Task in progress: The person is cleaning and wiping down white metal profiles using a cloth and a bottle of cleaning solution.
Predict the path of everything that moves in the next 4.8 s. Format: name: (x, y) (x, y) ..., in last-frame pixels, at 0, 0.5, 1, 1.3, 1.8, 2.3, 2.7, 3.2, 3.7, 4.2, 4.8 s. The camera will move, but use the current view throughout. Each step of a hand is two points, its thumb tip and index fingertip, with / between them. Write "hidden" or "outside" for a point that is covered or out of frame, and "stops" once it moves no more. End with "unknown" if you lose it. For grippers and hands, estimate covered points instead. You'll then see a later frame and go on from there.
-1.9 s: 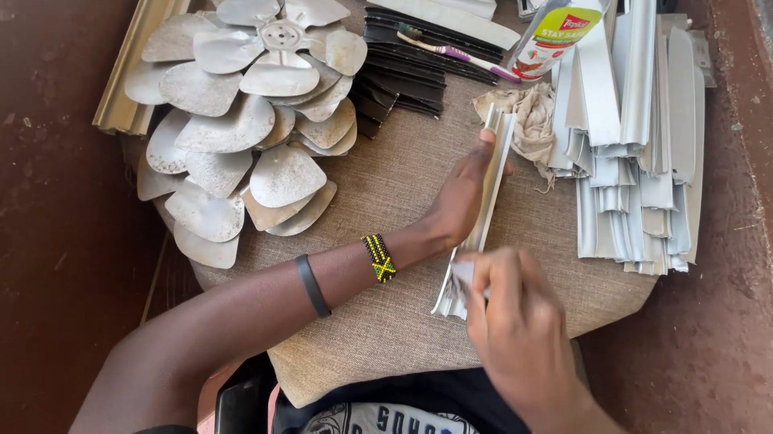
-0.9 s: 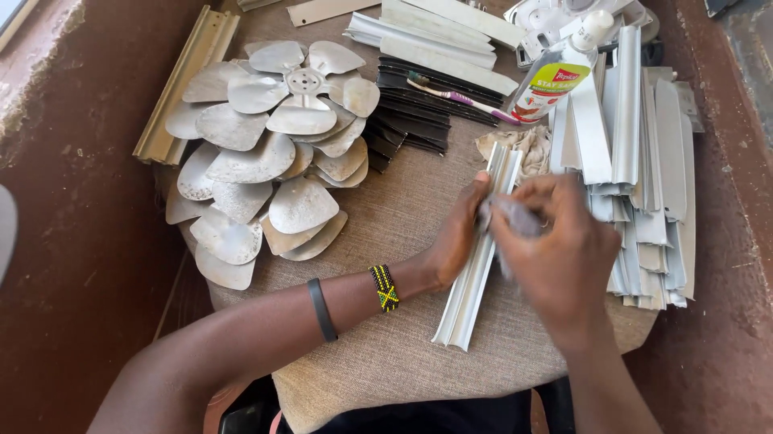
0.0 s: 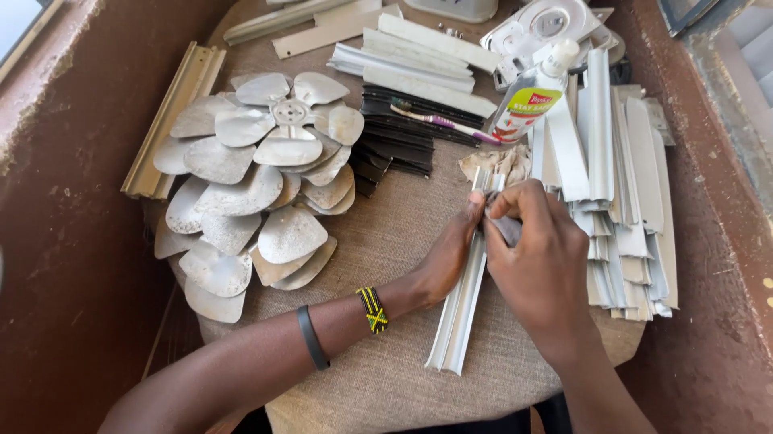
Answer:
grey-purple cloth: (505, 225) (495, 197) (528, 222) (582, 152) (482, 251) (496, 321) (499, 249) (513, 226) (481, 301) (462, 365) (526, 235)
left hand: (476, 194)/(516, 206) (467, 192)/(489, 176) (478, 194)/(520, 216) (477, 194)/(526, 235) (465, 193)/(514, 222) (464, 196)/(518, 230) (471, 194)/(491, 237) (469, 197)/(482, 194) (464, 191)/(481, 192) (468, 185)/(514, 227) (512, 199)/(522, 203)
right hand: (496, 219)/(502, 217) (488, 209)/(502, 201) (537, 190)/(555, 187) (629, 119)/(642, 111) (465, 282)/(469, 257) (488, 327)/(479, 291) (477, 271)/(477, 239) (493, 229)/(523, 207) (467, 297)/(483, 265) (445, 369)/(460, 354) (516, 224)/(525, 213)

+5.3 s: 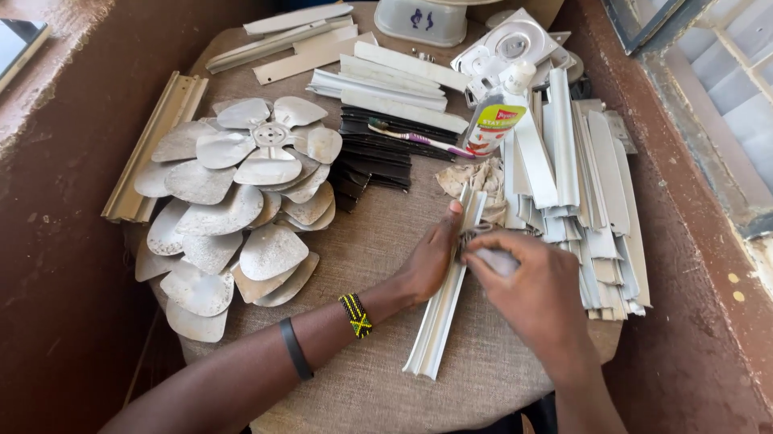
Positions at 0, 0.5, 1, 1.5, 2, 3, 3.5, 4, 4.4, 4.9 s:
white metal channel profile: (448, 283) (448, 277) (443, 276) (440, 273) (443, 271) (439, 270) (443, 272) (446, 265) (443, 273) (449, 269)
grey-purple cloth: (489, 253) (463, 308) (466, 261) (467, 264) (451, 322) (445, 348) (467, 248) (472, 262) (462, 274) (489, 191)
left hand: (470, 188)/(499, 225) (448, 200)/(496, 236) (447, 198)/(466, 256) (454, 188)/(484, 236) (441, 198)/(484, 230) (434, 196)/(479, 228) (444, 194)/(480, 239) (442, 190)/(490, 220) (445, 197)/(485, 230) (449, 194)/(475, 213)
right hand: (473, 264)/(469, 253) (442, 318)/(447, 290) (449, 299)/(447, 276) (465, 253)/(465, 236) (430, 315)/(454, 283) (447, 371)/(427, 335) (471, 259)/(455, 233) (478, 273)/(454, 264) (458, 284)/(444, 264) (483, 189)/(472, 174)

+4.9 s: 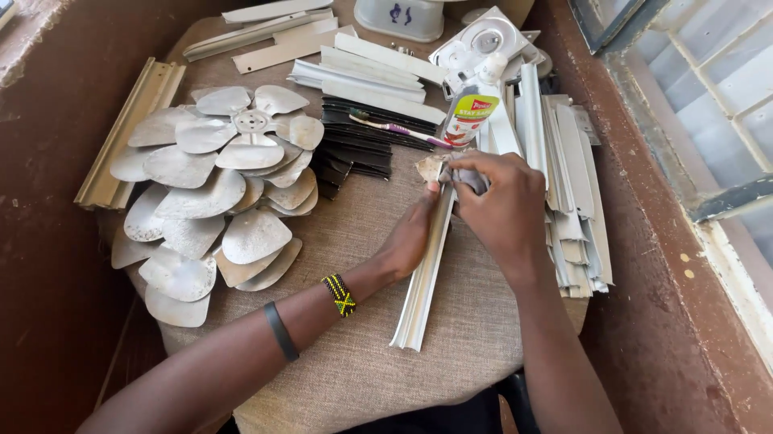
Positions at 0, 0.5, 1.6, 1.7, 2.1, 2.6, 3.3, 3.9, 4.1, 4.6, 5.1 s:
white metal channel profile: (429, 256) (427, 259) (427, 255) (429, 249) (426, 255) (425, 260) (420, 248) (426, 255) (424, 262) (413, 239) (570, 190)
grey-purple cloth: (466, 178) (456, 257) (408, 358) (422, 327) (436, 374) (511, 189) (438, 288) (458, 259) (461, 233) (473, 325) (600, 316)
left hand: (429, 183)/(453, 203) (432, 186)/(469, 205) (418, 182)/(454, 218) (419, 182)/(435, 175) (420, 183)/(460, 213) (454, 201)/(460, 211) (426, 185)/(444, 187) (425, 193)/(436, 189) (439, 190)/(465, 207) (411, 171)/(444, 167) (472, 223)/(495, 207)
right hand: (461, 177)/(450, 162) (444, 256)/(434, 243) (416, 372)/(392, 357) (424, 343)/(400, 315) (429, 390)/(416, 395) (492, 187)/(505, 168) (412, 292)/(408, 269) (441, 264)/(438, 243) (453, 231)/(445, 217) (480, 318)/(460, 289) (593, 278)/(570, 273)

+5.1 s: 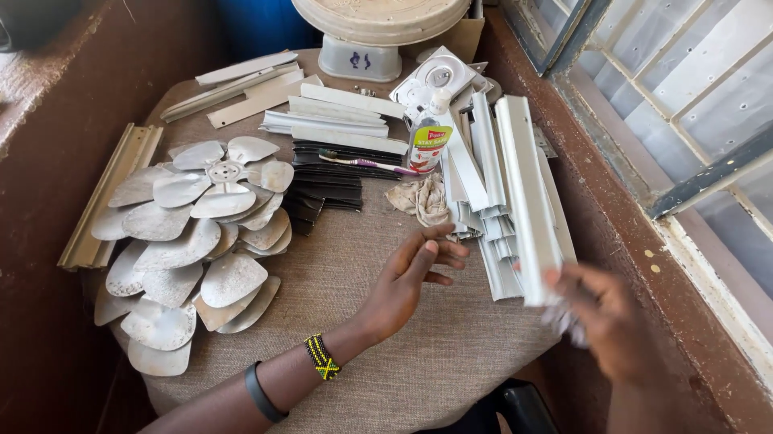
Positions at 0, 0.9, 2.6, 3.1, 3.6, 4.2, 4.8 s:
white metal channel profile: (529, 203) (477, 153) stops
grey-purple cloth: (565, 318) (546, 199) hidden hidden (456, 336) (416, 261) (391, 238)
off-white metal channel profile: (226, 92) (226, 92) (251, 80) (244, 72) (264, 17) (339, 243) (259, 313)
left hand: (432, 244)/(453, 227) (420, 253)/(436, 252) (201, 91)/(202, 78) (200, 87)/(205, 85) (232, 66)/(219, 56) (339, 292)/(316, 274) (374, 221)/(385, 216)
right hand: (552, 283)/(535, 281) (508, 200)/(532, 196) unknown

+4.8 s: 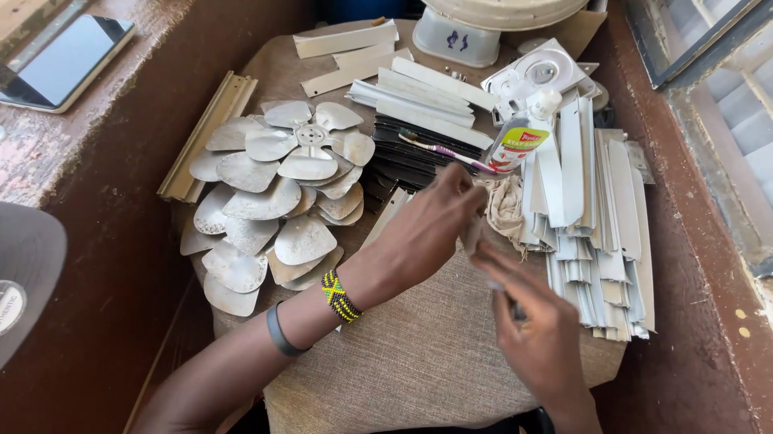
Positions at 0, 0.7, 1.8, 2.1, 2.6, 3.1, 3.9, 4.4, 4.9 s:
grey-purple cloth: (475, 239) (467, 279) (473, 276) (462, 261) (461, 270) (463, 267) (469, 276) (481, 237) (458, 189)
clear sanitizer bottle with green label: (522, 136) (526, 136) (497, 187) (521, 226) (493, 257) (498, 273) (542, 241) (532, 216) (559, 251)
left hand: (459, 216)/(473, 214) (461, 201)/(470, 182) (510, 212)/(492, 165) (456, 201)/(454, 188) (421, 215)/(440, 187) (425, 208)/(437, 195) (448, 237)/(438, 221) (489, 213)/(487, 191) (447, 167)/(445, 150)
right hand: (495, 288)/(479, 255) (541, 118)/(542, 81) (473, 236)/(506, 158) (513, 255)/(529, 194) (499, 292)/(483, 229) (507, 310)/(499, 248) (541, 268)/(531, 212) (520, 243)/(532, 200) (529, 266)/(600, 179)

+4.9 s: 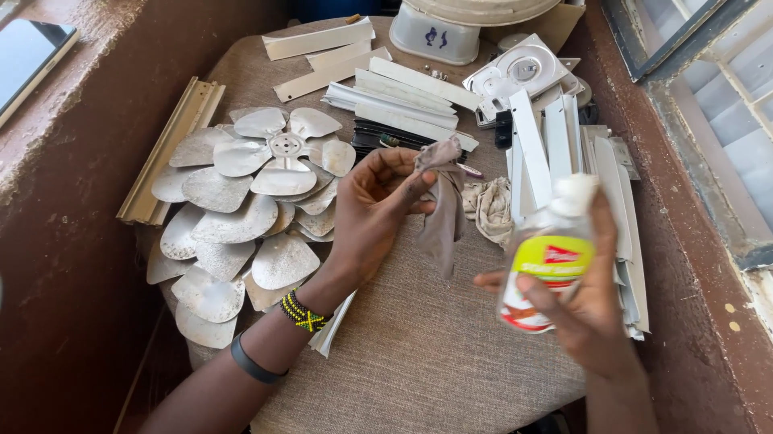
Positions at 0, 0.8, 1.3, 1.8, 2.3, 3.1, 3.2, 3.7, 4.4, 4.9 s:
grey-purple cloth: (442, 205) (451, 236) (445, 235) (434, 212) (472, 241) (506, 265) (491, 248) (470, 245) (474, 255) (473, 271)
off-white metal channel profile: (333, 323) (333, 323) (333, 323) (333, 323) (333, 323) (455, 279) (452, 277) (432, 264) stops
clear sanitizer bottle with green label: (550, 259) (590, 108) (509, 106) (510, 117) stops
left hand: (429, 182)/(426, 162) (448, 205)/(447, 191) (447, 201)/(443, 189) (431, 182)/(428, 170) (474, 214)/(466, 199) (459, 275)/(445, 266) (457, 275)/(443, 271) (445, 269)/(429, 270) (447, 271)/(436, 271) (438, 265)/(439, 269)
right hand: (522, 284)/(591, 188) (552, 107)/(619, 3) (490, 86)/(523, 52) (517, 111)/(529, 64) (472, 249)/(474, 185) (491, 258)/(491, 225) (490, 251)/(485, 222) (452, 220)/(450, 203) (458, 240)/(462, 204) (462, 270)/(469, 246)

